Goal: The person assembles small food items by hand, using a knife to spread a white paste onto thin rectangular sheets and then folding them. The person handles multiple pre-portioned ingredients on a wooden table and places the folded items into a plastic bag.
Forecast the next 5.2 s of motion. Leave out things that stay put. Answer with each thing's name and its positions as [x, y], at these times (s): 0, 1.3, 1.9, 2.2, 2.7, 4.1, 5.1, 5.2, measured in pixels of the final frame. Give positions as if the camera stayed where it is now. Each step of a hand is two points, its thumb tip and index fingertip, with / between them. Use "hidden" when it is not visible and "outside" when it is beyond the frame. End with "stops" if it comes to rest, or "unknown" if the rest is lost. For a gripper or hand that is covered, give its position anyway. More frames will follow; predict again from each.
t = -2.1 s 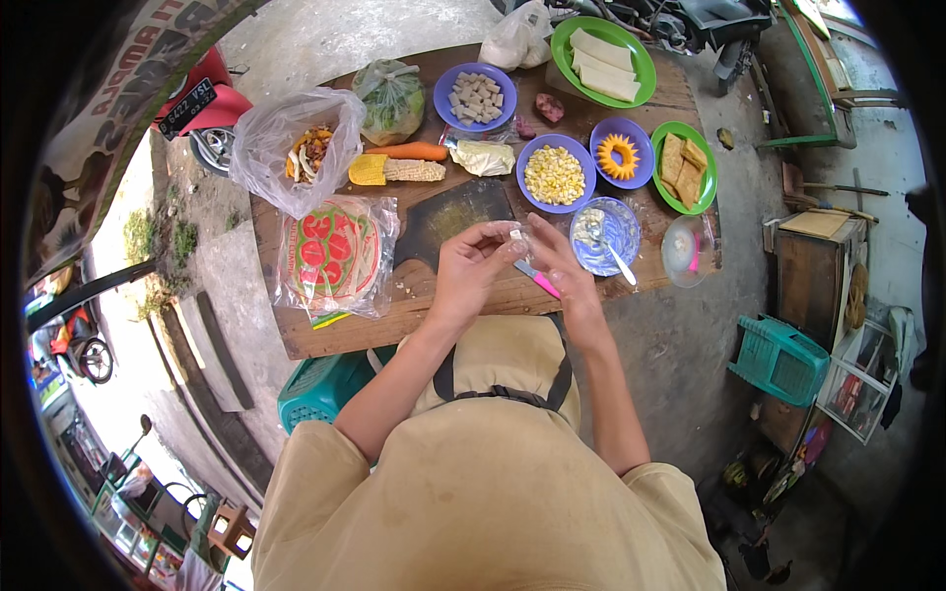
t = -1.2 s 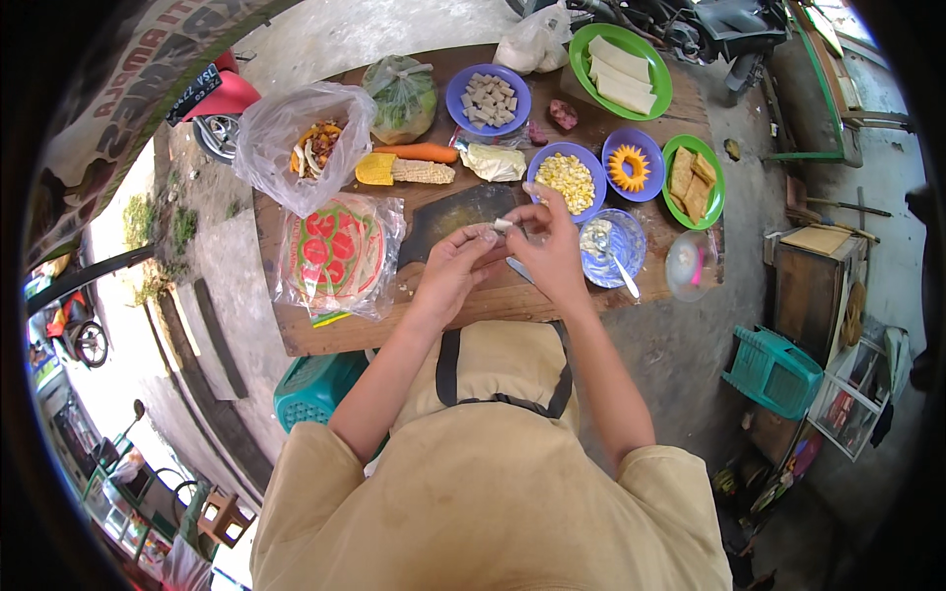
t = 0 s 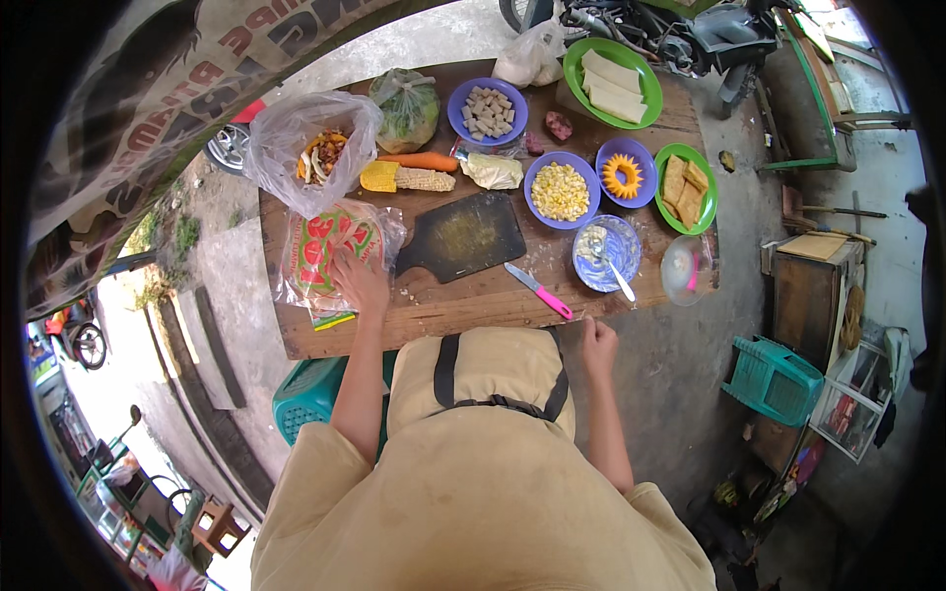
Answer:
knife with pink handle: [540, 293] [540, 293] [537, 288] [537, 295] [561, 307] stops
thin pale pastry strip: hidden [499, 289] [485, 247] [484, 265] [503, 279] [532, 281] [530, 291] [531, 291]
left hand: [371, 258]/[344, 244] [496, 268]/[505, 258] [483, 241]/[489, 234] [481, 256]/[484, 250] [503, 267]/[506, 264] [529, 269]/[534, 265] stops
right hand: [585, 320]/[585, 332] [503, 305]/[497, 290] [547, 297]/[553, 283] [546, 305]/[552, 300] [538, 275]/[536, 262] [545, 275]/[544, 262] [546, 281]/[547, 271] [546, 282]/[547, 271]

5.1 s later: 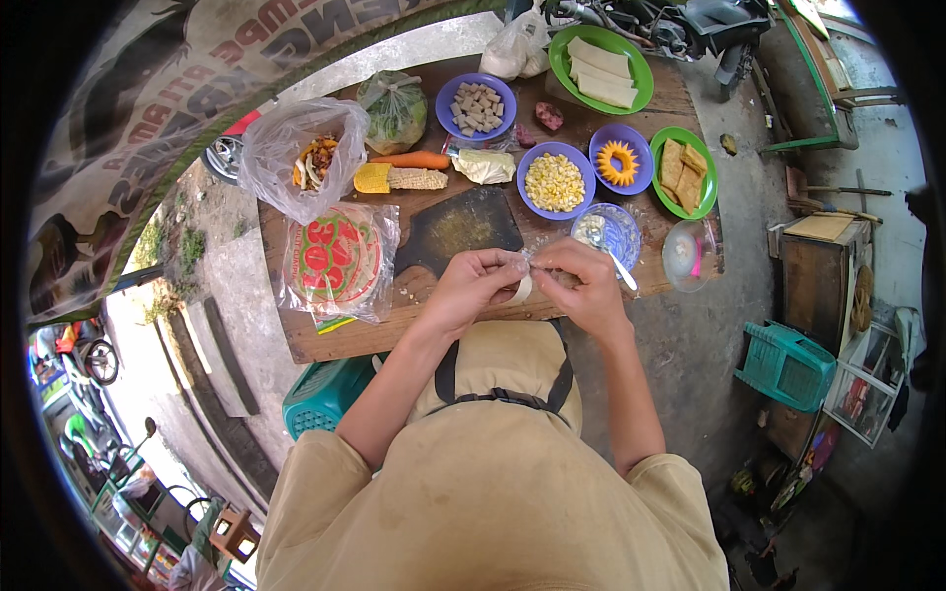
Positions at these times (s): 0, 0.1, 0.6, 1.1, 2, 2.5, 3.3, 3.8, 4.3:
left hand: [520, 264]/[528, 264] [521, 266]/[527, 264] [525, 267]/[530, 261] [524, 264]/[529, 264] [528, 270]/[533, 261] stops

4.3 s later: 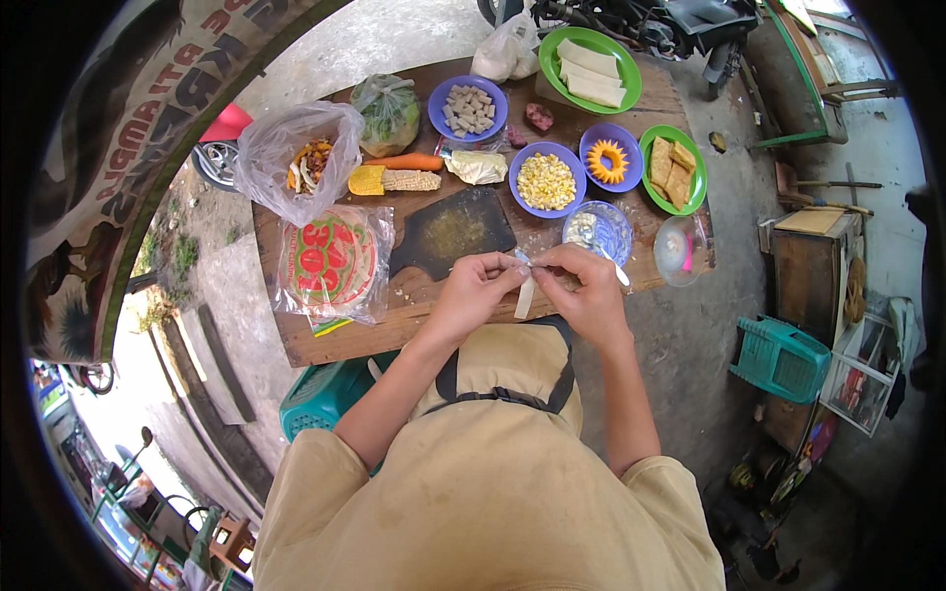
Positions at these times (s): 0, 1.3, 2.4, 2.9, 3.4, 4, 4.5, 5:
thin pale pastry strip: [526, 291] [515, 295] [545, 284] [562, 280] [562, 276] [559, 271] [563, 267] [558, 254]
left hand: [522, 271]/[529, 271] [509, 271]/[519, 266] [542, 270]/[544, 260] [558, 265]/[560, 255] [560, 267]/[560, 253] [553, 258]/[557, 255] [556, 263]/[558, 253] [559, 263]/[558, 238]
right hand: [541, 274]/[541, 261] [530, 285]/[528, 271] [554, 272]/[551, 262] [573, 273]/[569, 264] [570, 271]/[567, 261] [568, 271]/[567, 260] [569, 270]/[567, 255] [567, 260]/[573, 214]

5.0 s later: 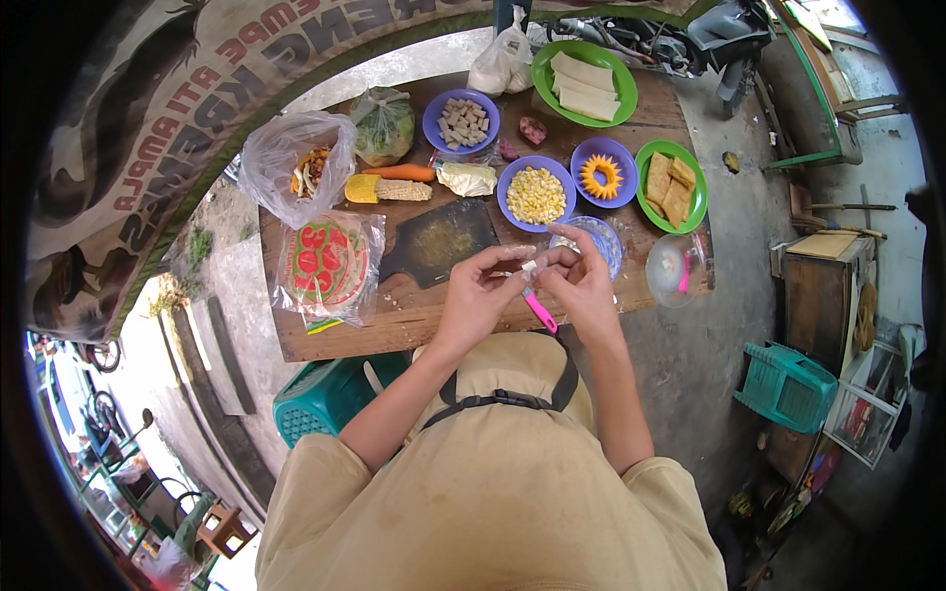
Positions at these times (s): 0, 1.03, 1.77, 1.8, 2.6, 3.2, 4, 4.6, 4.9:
knife with pink handle: [531, 298] [531, 298] [531, 298] [531, 298] [570, 325] [609, 347] [604, 279] [589, 263] [585, 260]
thin pale pastry strip: [529, 267] [532, 267] [509, 249] [502, 247] [492, 253] [503, 251] [511, 244] [503, 237] [505, 238]
left hand: [528, 276]/[530, 251] [521, 264]/[529, 254] [498, 251]/[507, 254] [493, 248]/[502, 252] [482, 251]/[491, 253] [493, 249]/[500, 252] [501, 240]/[507, 245] [492, 234]/[499, 238] [494, 236]/[502, 240]
right hand: [538, 273]/[548, 228] [536, 270]/[560, 219] [533, 271]/[540, 242] [532, 273]/[536, 250] [566, 335]/[578, 323] [599, 354]/[609, 351] [601, 291]/[601, 288] [590, 272]/[596, 265] [583, 268]/[588, 260]

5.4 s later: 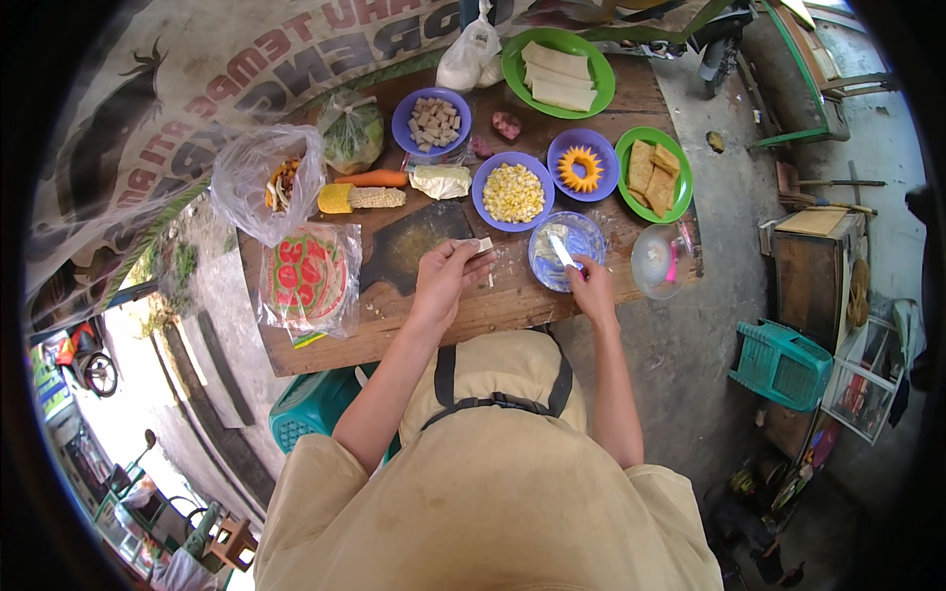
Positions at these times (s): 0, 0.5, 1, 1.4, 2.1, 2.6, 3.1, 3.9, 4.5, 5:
knife with pink handle: [571, 263] [565, 261] [568, 276] [554, 273] [562, 272] [563, 270] [564, 290] hidden hidden hidden
thin pale pastry strip: [483, 245] [487, 247] [502, 247] [509, 249] [510, 248] [510, 246] [496, 237] [503, 255] [509, 258] [513, 260]
left hand: [473, 242]/[480, 246] [476, 244]/[482, 248] [491, 243]/[496, 247] [497, 244]/[505, 247] [497, 244]/[504, 247] [496, 242]/[500, 245] [484, 236]/[489, 238] [495, 253]/[505, 253] [501, 261]/[509, 252] [505, 263]/[513, 253]
right hand: [569, 267]/[573, 257] [566, 264]/[569, 254] [574, 284]/[568, 268] [566, 290]/[561, 266] [570, 287]/[566, 266] [573, 287]/[569, 264] [564, 297]/[560, 285] [512, 290]/[509, 253] [521, 289]/[517, 253] [523, 295]/[518, 261]

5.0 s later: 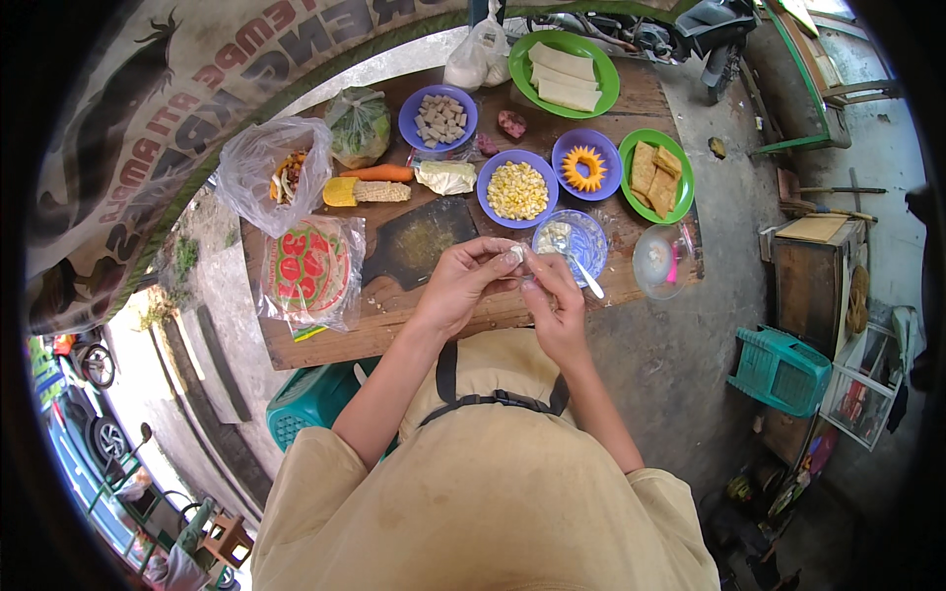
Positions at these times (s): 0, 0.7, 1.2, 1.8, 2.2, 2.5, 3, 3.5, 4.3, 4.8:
thin pale pastry strip: [517, 253] [510, 256] [509, 253] [517, 255] [497, 247] hidden hidden hidden hidden hidden
left hand: [510, 256]/[517, 246] [505, 257]/[515, 252] [503, 254]/[512, 249] [504, 259]/[512, 249] [494, 254]/[495, 241] [456, 192]/[454, 186] [392, 181]/[389, 185] [359, 264]/[347, 260] [338, 275]/[325, 273] [327, 273]/[325, 275]
right hand: [526, 288]/[522, 254] [536, 287]/[524, 257] [535, 289]/[536, 249] [516, 269]/[559, 217] [506, 260]/[521, 210] [512, 232]/[529, 182] [645, 315]/[644, 307] [593, 312]/[596, 314] [593, 330]/[591, 327] [646, 332]/[644, 330]

